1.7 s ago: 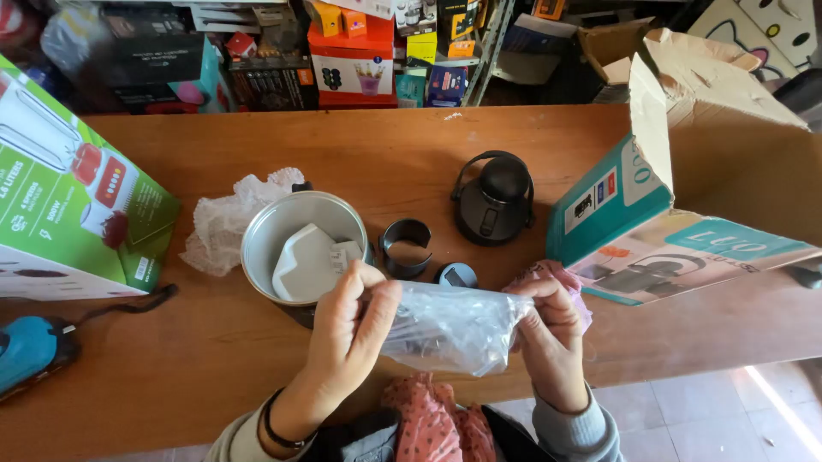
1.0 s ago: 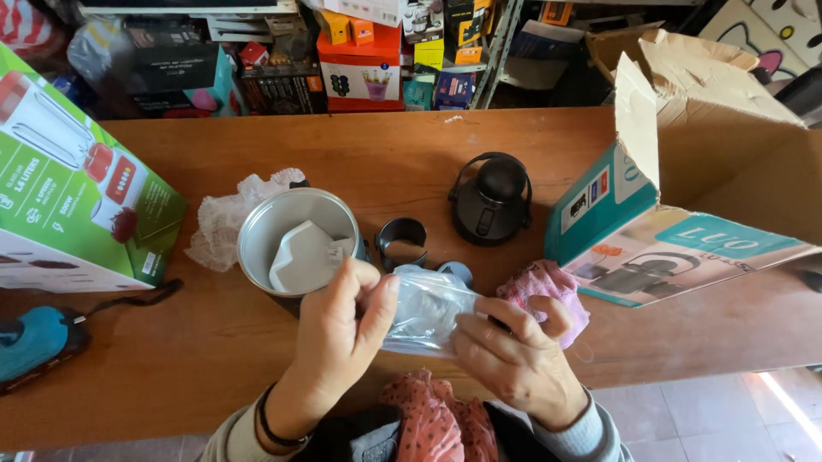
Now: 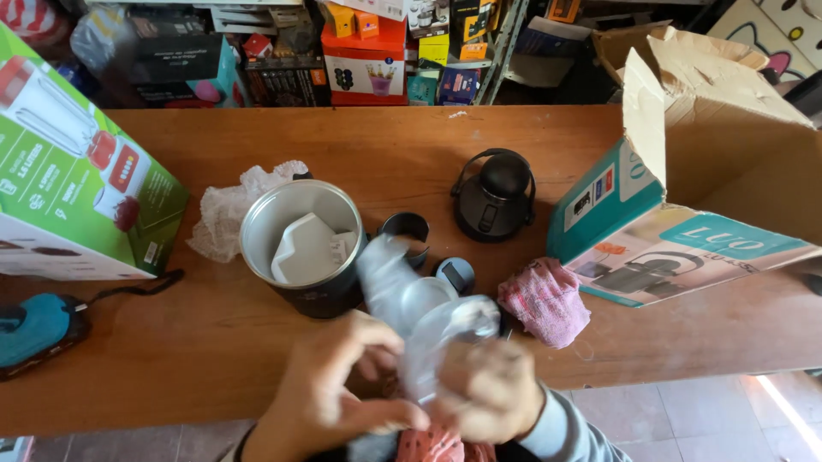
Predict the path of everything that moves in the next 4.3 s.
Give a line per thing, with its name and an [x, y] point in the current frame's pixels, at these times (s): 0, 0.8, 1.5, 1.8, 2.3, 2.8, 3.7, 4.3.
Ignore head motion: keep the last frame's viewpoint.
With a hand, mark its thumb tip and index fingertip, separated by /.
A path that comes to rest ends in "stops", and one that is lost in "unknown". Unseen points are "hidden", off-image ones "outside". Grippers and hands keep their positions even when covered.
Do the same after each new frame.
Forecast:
clear plastic bag: [424, 321] [346, 350] [431, 309] [419, 310] [418, 263] [419, 285] [421, 326] [428, 330]
black tumbler with steel rim: [430, 308] [430, 317] [516, 327] [508, 326] [495, 336] [442, 319] [431, 331] [429, 340]
left hand: [423, 429]/[399, 348] [312, 358]/[317, 340] [428, 345]/[435, 287] [431, 372]/[438, 287] [460, 361]/[454, 288] [446, 370]/[431, 279] [437, 368]/[429, 295] [424, 376]/[414, 337]
right hand: [443, 419]/[439, 400] [411, 355]/[442, 271] [498, 370]/[567, 264] [485, 364]/[550, 270] [459, 382]/[510, 286] [467, 359]/[479, 332] [467, 360]/[457, 354] [456, 371]/[453, 357]

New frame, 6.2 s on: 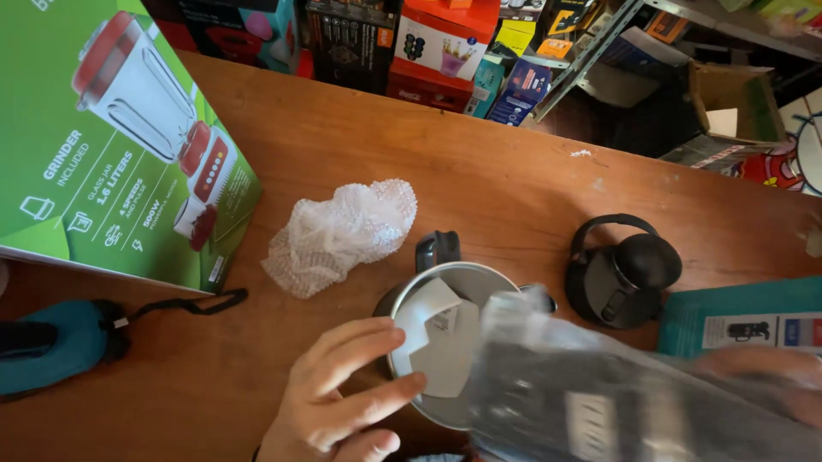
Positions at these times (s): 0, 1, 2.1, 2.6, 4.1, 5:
clear plastic bag: [591, 385] [619, 368] [535, 399] [463, 353] [475, 359] [475, 359]
black tumbler with steel rim: [616, 404] [622, 364] [542, 385] [473, 351] [498, 377] [498, 377]
small round black lid: hidden hidden hidden hidden [570, 377] outside
left hand: [392, 434]/[419, 386] [456, 376]/[439, 388] [418, 304]/[440, 287] [428, 351]/[430, 299] outside outside
right hand: [803, 348]/[761, 334] [697, 297]/[666, 296] [566, 438]/[549, 331] [472, 384]/[450, 301] [567, 416]/[596, 359] outside/[584, 451]

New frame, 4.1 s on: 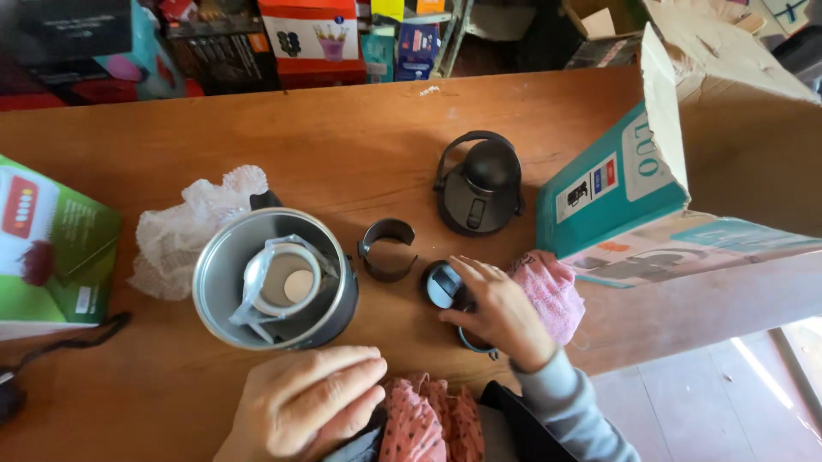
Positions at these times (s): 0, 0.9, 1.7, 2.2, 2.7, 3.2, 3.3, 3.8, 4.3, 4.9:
small round black lid: [444, 284] [450, 360] [263, 242] [234, 265] [237, 256] [267, 235] stops
left hand: [381, 390]/[381, 366] [423, 398]/[429, 375] [307, 361]/[259, 313] [310, 357]/[269, 313] [314, 352]/[269, 304] [311, 345]/[265, 308] [313, 344]/[260, 304] [328, 352]/[278, 291] [319, 357]/[278, 313] [281, 368]/[231, 339]
right hand: [441, 316]/[452, 258] [480, 353]/[423, 332] [270, 275]/[239, 232] [238, 291]/[206, 260] [230, 244]/[203, 229] [274, 224]/[281, 218] [292, 220]/[305, 224] [339, 209]/[307, 177] [485, 314]/[486, 279] [474, 352]/[478, 336]

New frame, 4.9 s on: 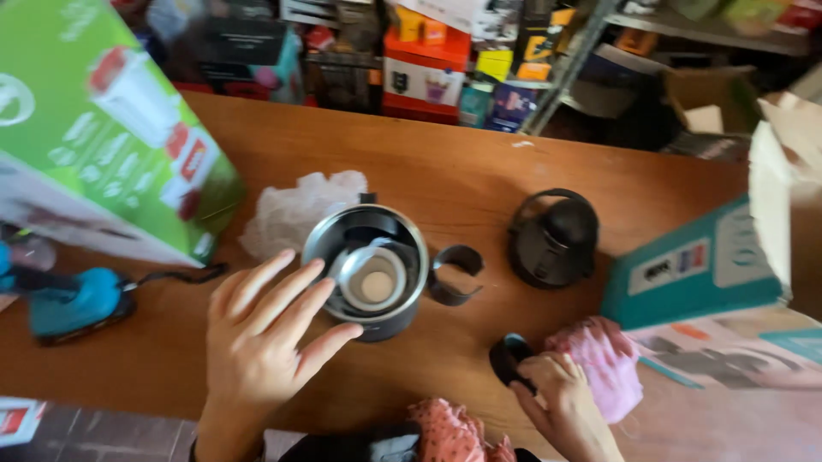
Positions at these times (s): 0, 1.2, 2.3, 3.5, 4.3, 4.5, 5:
clear plastic bag: [363, 272] [363, 272] [387, 280] [371, 264] [388, 272] stops
black tumbler with steel rim: [371, 278] [371, 278] [395, 275] [382, 265] [390, 269] stops
small round black lid: [363, 231] [363, 231] [363, 231] [490, 216] [473, 251] [472, 246] [475, 243]
black plastic ring with tab: [514, 361] [514, 337] hidden [510, 345] stops
left hand: [359, 325]/[330, 288] [350, 302]/[357, 293] [354, 289]/[351, 294] [359, 296]/[362, 286] [374, 279]/[364, 291] [380, 277]/[366, 287] [387, 278]/[367, 276]
right hand: [512, 387]/[519, 374] [512, 358]/[513, 347] [451, 299]/[448, 270] [500, 211]/[520, 207] [486, 248]/[497, 239] [492, 244]/[500, 233] [493, 272]/[511, 240]

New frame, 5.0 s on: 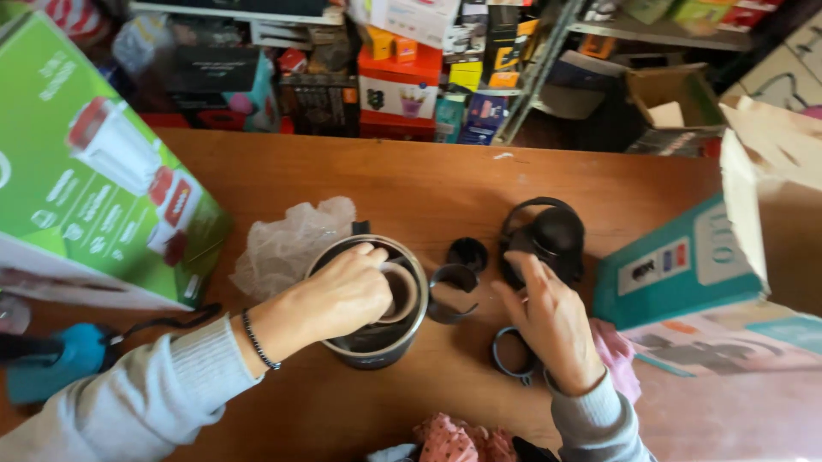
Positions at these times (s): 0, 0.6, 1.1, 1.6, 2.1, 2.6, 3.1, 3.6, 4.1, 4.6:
clear plastic bag: [388, 298] [367, 286] [505, 419] [523, 407] [396, 362] [404, 360] [437, 344] [531, 350] [468, 340] [457, 345]
black tumbler with steel rim: [392, 293] [365, 276] [489, 420] [531, 402] [411, 354] [418, 362] [455, 350] [539, 364] [479, 353] [468, 360]
black C-shaped sleeve: [452, 294] [452, 294] [452, 294] [452, 294] [452, 294] [463, 307] [548, 405] [630, 451] [567, 416] [559, 421]
left hand: [389, 302]/[369, 302] [354, 317]/[329, 287] [479, 435]/[505, 426] outside/[476, 371] [442, 427]/[441, 386] [429, 407]/[409, 330] [475, 388]/[447, 320] [563, 392]/[514, 303] [493, 389]/[474, 322] [478, 392]/[464, 321]
right hand: [494, 287]/[508, 254] [534, 347]/[548, 318] outside/[566, 378] outside/[523, 356] [518, 336]/[512, 291] [459, 351]/[469, 330] outside/[610, 450] outside [655, 451]/[617, 392] [653, 446]/[601, 415]

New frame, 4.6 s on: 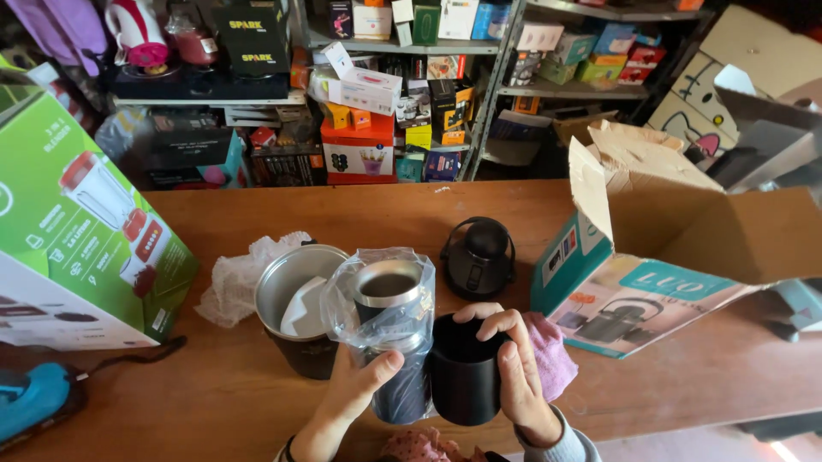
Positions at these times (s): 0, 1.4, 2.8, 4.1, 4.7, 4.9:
clear plastic bag: [383, 323] [385, 318] [379, 336] [385, 305] [380, 325] [384, 308]
black tumbler with steel rim: [394, 336] [393, 328] [387, 343] [392, 324] [390, 328] [389, 307]
black C-shaped sleeve: [466, 368] [456, 351] [452, 377] [451, 373] [468, 368] [489, 358]
left hand: [398, 355]/[392, 307] [389, 324]/[396, 289] [386, 333]/[392, 307] [405, 323]/[389, 278] [386, 328]/[391, 285] [352, 279]/[407, 276]
right hand: [508, 345]/[483, 343] [443, 406]/[460, 301] [441, 416]/[448, 345] [436, 410]/[445, 345] [455, 405]/[475, 341] [489, 394]/[508, 320]

